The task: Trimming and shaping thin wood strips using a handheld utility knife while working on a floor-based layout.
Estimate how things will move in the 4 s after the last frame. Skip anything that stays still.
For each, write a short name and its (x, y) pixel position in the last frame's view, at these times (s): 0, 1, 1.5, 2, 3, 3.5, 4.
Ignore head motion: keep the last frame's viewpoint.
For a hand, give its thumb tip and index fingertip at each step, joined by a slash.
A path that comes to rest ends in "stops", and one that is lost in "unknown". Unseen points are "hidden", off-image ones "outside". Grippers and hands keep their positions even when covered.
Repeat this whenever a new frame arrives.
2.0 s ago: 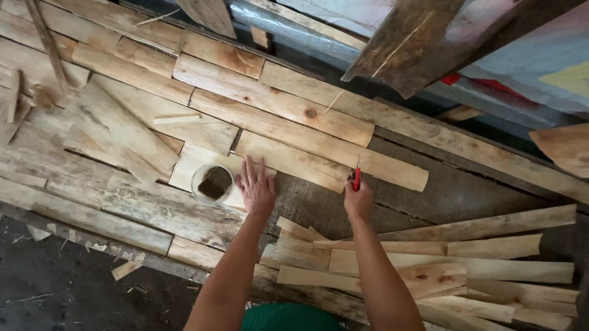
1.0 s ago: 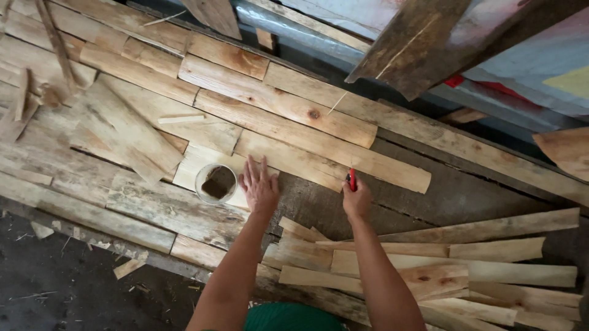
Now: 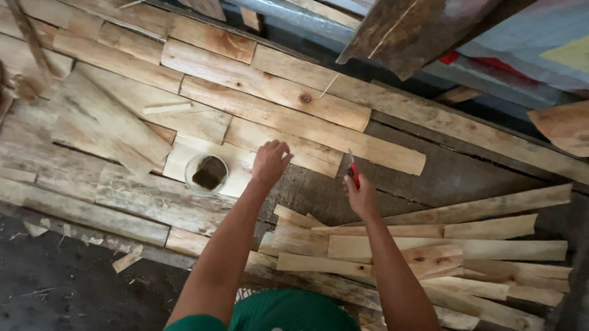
red utility knife: (354, 173) (326, 168) (326, 167) (330, 168) (354, 171) (328, 170) (334, 171)
left hand: (293, 157)/(286, 153) (307, 155)/(287, 133) stops
right hand: (346, 177)/(347, 175) (327, 173)/(327, 164) (328, 170)/(328, 165) (333, 171)/(332, 166) (353, 175)/(352, 167) (327, 173)/(329, 164) (336, 174)/(338, 171)

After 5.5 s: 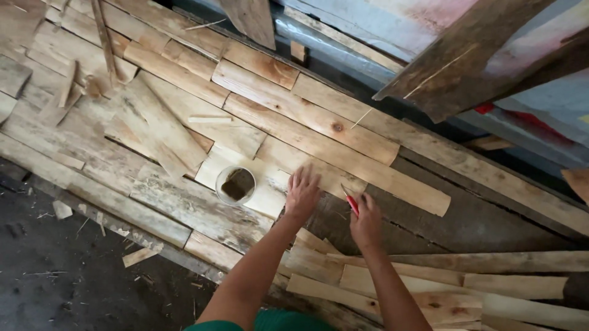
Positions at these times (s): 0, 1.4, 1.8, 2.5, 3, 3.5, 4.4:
red utility knife: (352, 202) (393, 233) (374, 244) (398, 257) (407, 269) (394, 254) (390, 262)
long dark-stained wood strip: (474, 263) (474, 263) (474, 263) (474, 263) (474, 263) (496, 242) (475, 243)
left hand: (321, 192)/(319, 175) (304, 197)/(302, 188) (315, 236)/(298, 209) (335, 238)/(329, 210) (353, 230)/(344, 227) (356, 230)/(348, 225) (359, 235)/(352, 234)
right hand: (353, 211)/(359, 193) (387, 231)/(391, 232) (373, 246)/(377, 235) (392, 258)/(400, 247) (405, 273)/(407, 259) (396, 263)/(401, 248) (387, 268)/(397, 259)

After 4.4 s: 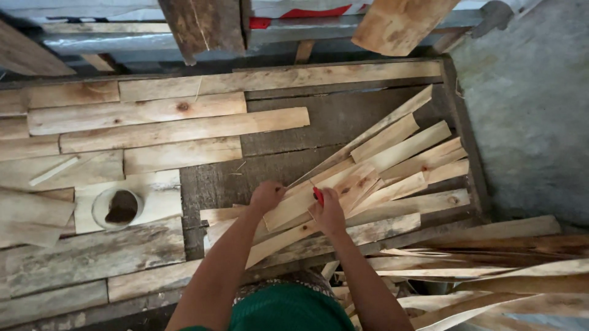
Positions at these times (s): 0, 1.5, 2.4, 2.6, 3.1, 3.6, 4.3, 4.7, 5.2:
red utility knife: (318, 195) (328, 184) (324, 191) (328, 190) (355, 175) (346, 173) (327, 180) (346, 179) (340, 184)
long dark-stained wood strip: (361, 138) (338, 140) (383, 184) (385, 192) stops
long smooth cream wood strip: (361, 171) (361, 171) (361, 171) (374, 157) (357, 120) (369, 113) (379, 182) stops
long tan wood strip with a dark knot: (329, 172) (329, 172) (329, 172) (329, 172) (329, 172) (329, 172) (329, 172) (332, 146) (336, 159)
tan wood strip with a reddish tip: hidden hidden hidden hidden hidden hidden hidden (341, 146) (324, 152)
short curved pale wood strip: (385, 138) (385, 138) (385, 138) (385, 138) (385, 138) (385, 138) (385, 138) (404, 111) (405, 125)
left hand: (285, 190)/(281, 193) (274, 194)/(271, 167) (294, 212)/(288, 204) (297, 196)/(292, 187) (289, 169)/(285, 159) (295, 185)/(281, 158) (292, 197)/(284, 189) (284, 172)/(281, 166) (291, 182)/(287, 174)
right hand: (317, 201)/(322, 189) (318, 187)/(318, 184) (324, 194)/(324, 183) (326, 191)/(327, 180) (346, 174)/(346, 173) (339, 170)/(341, 167) (324, 184)/(328, 175) (338, 174)/(340, 172) (333, 174)/(332, 178)

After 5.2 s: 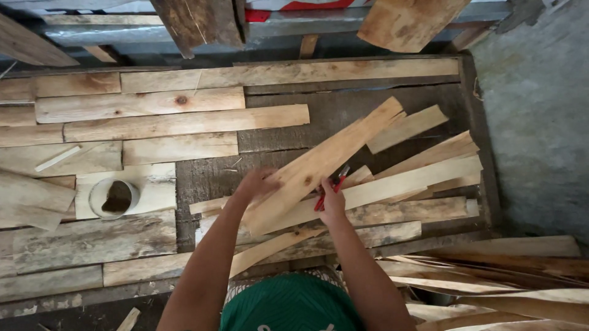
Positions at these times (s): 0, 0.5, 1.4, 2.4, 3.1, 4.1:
red utility knife: (332, 188) (355, 190) (332, 180) (338, 132) (336, 131) (335, 126)
long tan wood strip with a dark knot: (324, 165) (337, 185) (331, 190) stops
tan wood strip with a reddish tip: (318, 154) (306, 160) (327, 147) (337, 112) (330, 114) (327, 112)
left hand: (281, 183)/(279, 175) (267, 177)/(268, 173) (278, 167)/(279, 160) (278, 144)/(267, 121) (272, 140)/(259, 121) (262, 137)/(246, 119)
right hand: (326, 178)/(324, 181) (346, 186)/(346, 185) (325, 172)/(321, 169) (330, 120)/(329, 121) (328, 124)/(326, 126) (325, 123)/(324, 125)

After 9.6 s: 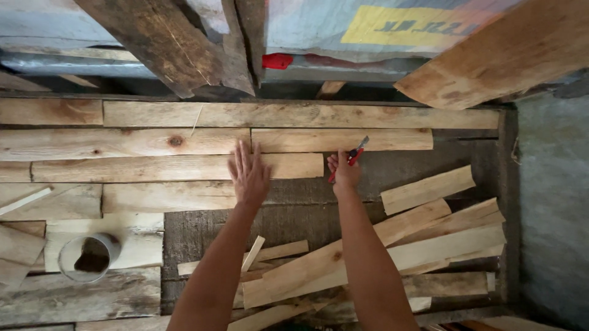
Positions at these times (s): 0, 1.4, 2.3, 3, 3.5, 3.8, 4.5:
red utility knife: (352, 157) (382, 203) (352, 223) (358, 206) (365, 191) (359, 187) (358, 185)
short curved pale wood strip: (428, 189) (382, 139) (286, 211) (290, 196) (298, 184) (294, 184) (290, 183)
left hand: (269, 162)/(255, 141) (304, 197)/(301, 189) (232, 204)/(231, 200) (236, 204)/(229, 194) (249, 201)/(239, 188) (249, 204)/(236, 190) (247, 210)/(242, 195)
right hand: (342, 150)/(340, 153) (371, 196)/(380, 190) (335, 223)/(338, 227) (345, 205)/(347, 200) (351, 192)/(352, 186) (346, 189)/(348, 189) (346, 187)/(348, 182)

